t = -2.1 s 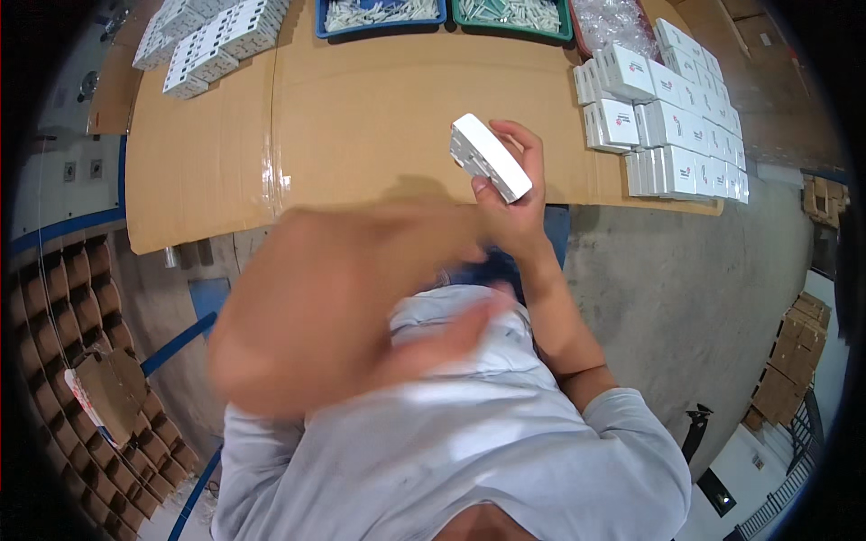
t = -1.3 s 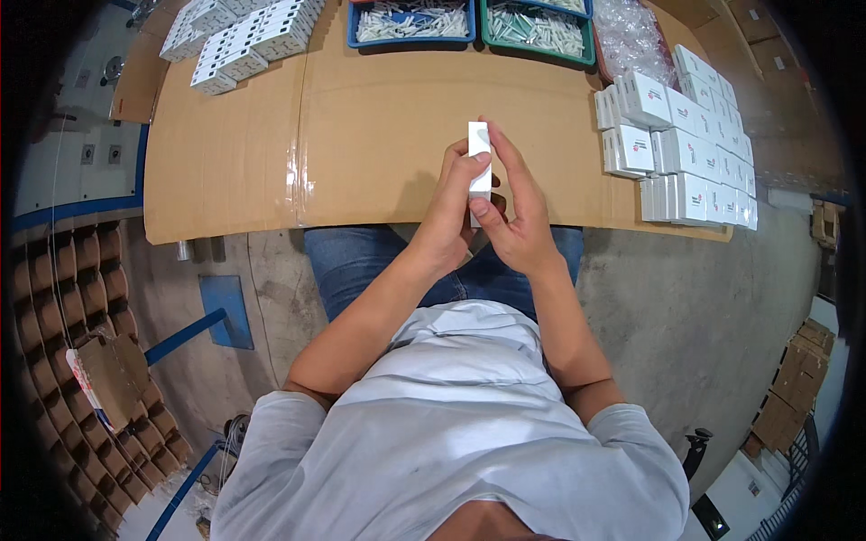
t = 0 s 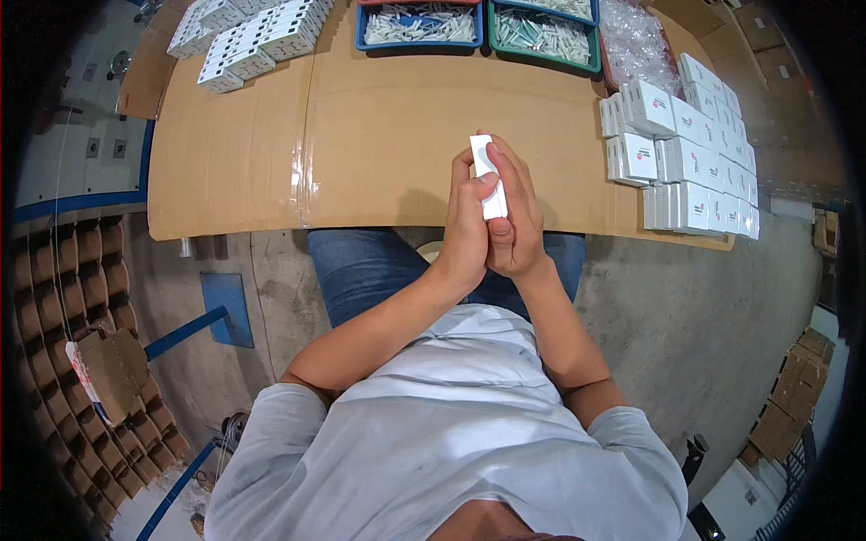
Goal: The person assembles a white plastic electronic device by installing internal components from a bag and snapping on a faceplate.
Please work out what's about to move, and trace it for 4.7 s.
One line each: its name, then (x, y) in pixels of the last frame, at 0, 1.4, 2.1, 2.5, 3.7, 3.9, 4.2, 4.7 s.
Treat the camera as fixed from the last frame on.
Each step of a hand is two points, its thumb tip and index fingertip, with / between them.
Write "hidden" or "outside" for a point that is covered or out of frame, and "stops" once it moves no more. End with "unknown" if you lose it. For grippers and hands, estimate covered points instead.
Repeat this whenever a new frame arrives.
left hand: (479, 172)/(492, 159) (512, 223)/(469, 122) (493, 170)/(501, 155) (491, 170)/(504, 156) (496, 179)/(499, 161) stops
right hand: (496, 221)/(491, 145) (506, 205)/(488, 141) (481, 217)/(492, 143) (489, 216)/(489, 145) (514, 208)/(494, 154) (516, 210)/(494, 153) (519, 211)/(495, 154) (525, 203)/(496, 156)

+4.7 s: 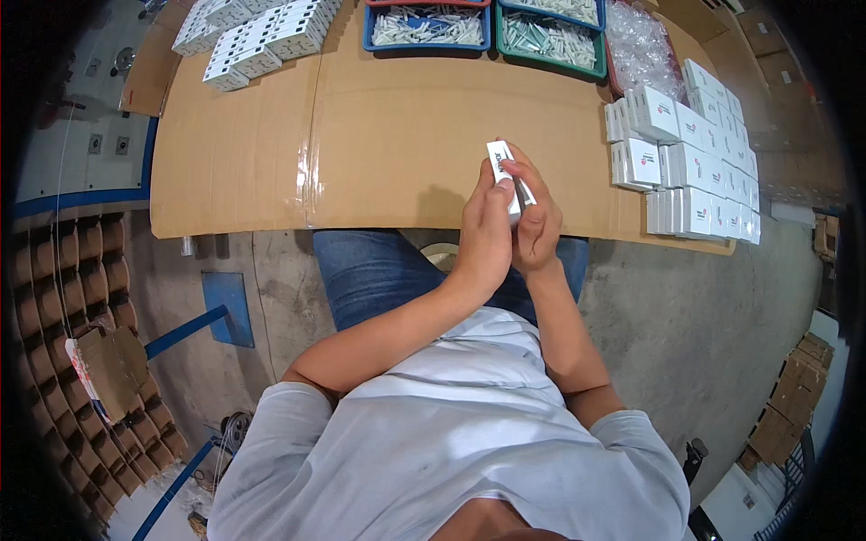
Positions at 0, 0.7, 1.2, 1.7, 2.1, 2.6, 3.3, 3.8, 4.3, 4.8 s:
white plastic device base: (503, 180) (478, 177) (479, 198) (484, 190) (485, 190) (484, 181) (459, 195) (460, 203) (457, 166) (473, 168)
white square faceplate: (522, 185) (508, 190) (498, 195) (505, 192) (500, 184) hidden hidden hidden (466, 157) (496, 167)
left hand: (501, 179)/(504, 165) (468, 146)/(517, 160) (460, 146)/(512, 160) (473, 150)/(512, 163) (473, 151)/(506, 157) (509, 224)/(463, 125) (453, 220)/(448, 147) (457, 233)/(449, 154) (411, 116)/(448, 123) (442, 115)/(508, 139)
right hand: (534, 207)/(505, 160) (483, 244)/(495, 154) (477, 237)/(484, 150) (491, 222)/(488, 153) (514, 213)/(490, 150) (505, 172)/(480, 142) (462, 188)/(448, 159) (471, 192)/(455, 156) (473, 201)/(479, 146) (484, 203)/(484, 133)

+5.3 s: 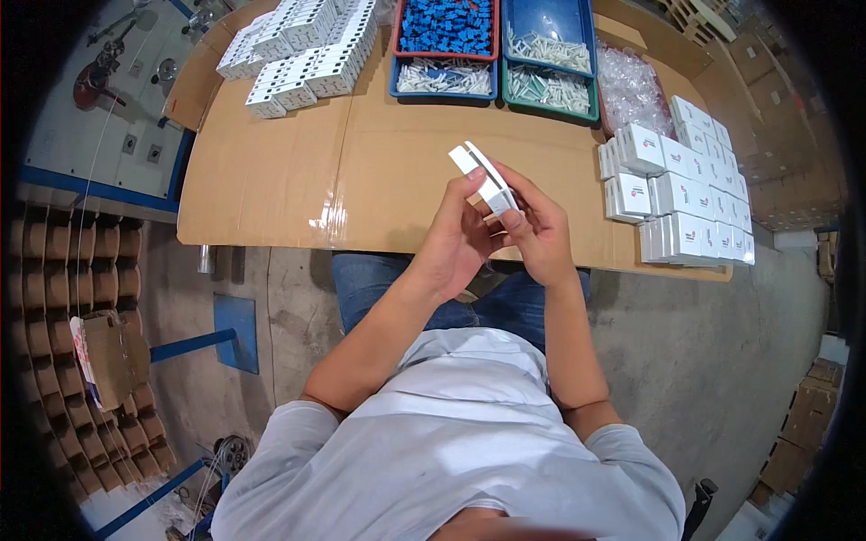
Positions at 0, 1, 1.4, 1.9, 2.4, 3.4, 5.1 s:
white plastic device base: (478, 180) (515, 188) (481, 170) (506, 176) (490, 183) (482, 187) (497, 196)
white square faceplate: (492, 177) (533, 184) (500, 173) (520, 176) (503, 185) (494, 178) (512, 194)
left hand: (471, 170)/(510, 182) (518, 194)/(529, 184) (505, 193)/(473, 132) (519, 231)/(478, 129) (501, 173)/(493, 142) (500, 193)/(471, 148) (499, 184)/(517, 186)
right hand: (499, 215)/(490, 165) (553, 227)/(534, 161) (573, 191)/(552, 187) (510, 215)/(519, 152) (485, 242)/(508, 153) (498, 207)/(491, 163) (514, 228)/(503, 164)

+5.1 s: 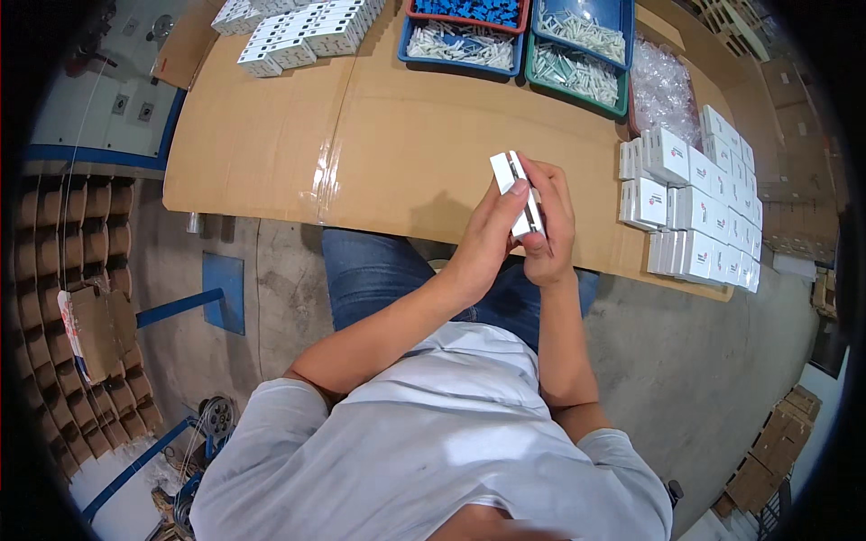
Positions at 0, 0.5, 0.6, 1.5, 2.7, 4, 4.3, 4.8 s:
white plastic device base: (511, 193) (508, 197) (511, 196) (482, 202) (473, 208) (478, 181) (481, 183) (497, 200)
white square faceplate: (529, 193) (528, 190) (531, 190) hidden (492, 184) (501, 198) (505, 193) (525, 177)
left hand: (516, 180)/(534, 181) (514, 188)/(527, 176) (517, 186)/(529, 176) (513, 260)/(466, 145) (480, 244)/(469, 159) (477, 164)/(502, 166) (478, 167)/(498, 164) (475, 167)/(501, 159)
right hand: (529, 241)/(522, 157) (546, 238)/(521, 160) (548, 236)/(521, 159) (501, 184)/(477, 165) (490, 193)/(467, 179) (493, 225)/(491, 156) (506, 228)/(495, 159) (539, 216)/(512, 151)

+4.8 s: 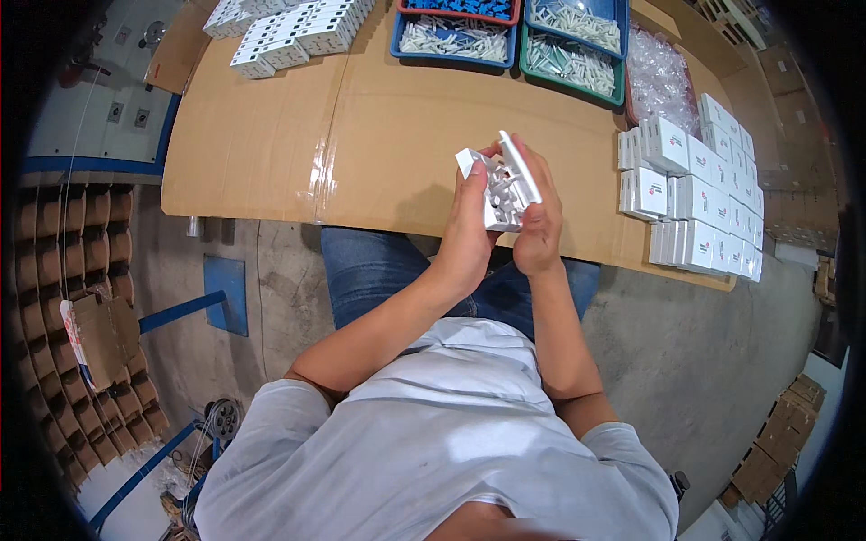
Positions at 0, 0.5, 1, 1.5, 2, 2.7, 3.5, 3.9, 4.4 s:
white plastic device base: (494, 193) (463, 188) (463, 181) (460, 169) (465, 160) stops
white square faceplate: (521, 169) (544, 186) (535, 203) (525, 184) (538, 176) stops
left hand: (470, 161)/(497, 151) (467, 193)/(443, 151) (459, 209)/(447, 149) (460, 195)/(431, 144) (466, 193)/(439, 147) (466, 192)/(438, 145) (463, 194)/(432, 147) unknown
right hand: (536, 209)/(507, 143) (548, 192)/(555, 167) (545, 204)/(536, 184) (524, 214)/(540, 183) (533, 202)/(540, 177) (528, 200)/(539, 178) (600, 151)/(609, 134) (687, 108)/(687, 103) (667, 113)/(675, 107)

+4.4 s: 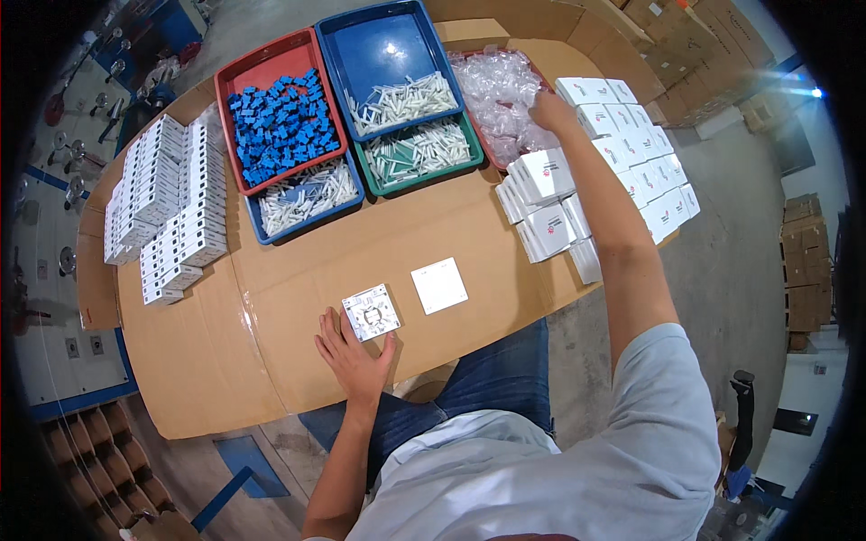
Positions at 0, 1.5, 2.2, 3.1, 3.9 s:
small clear plastic parts bag: hidden (554, 90) (555, 110) (401, 325) (398, 343)
left hand: (388, 336)/(341, 310) (387, 335)/(339, 310) (391, 336)/(336, 308) (390, 331)/(392, 329) (395, 342)/(396, 342)
right hand: (531, 120)/(536, 106) (549, 96)/(549, 82) (564, 106)/(559, 101) (418, 326)/(411, 313) (405, 340)/(399, 330)

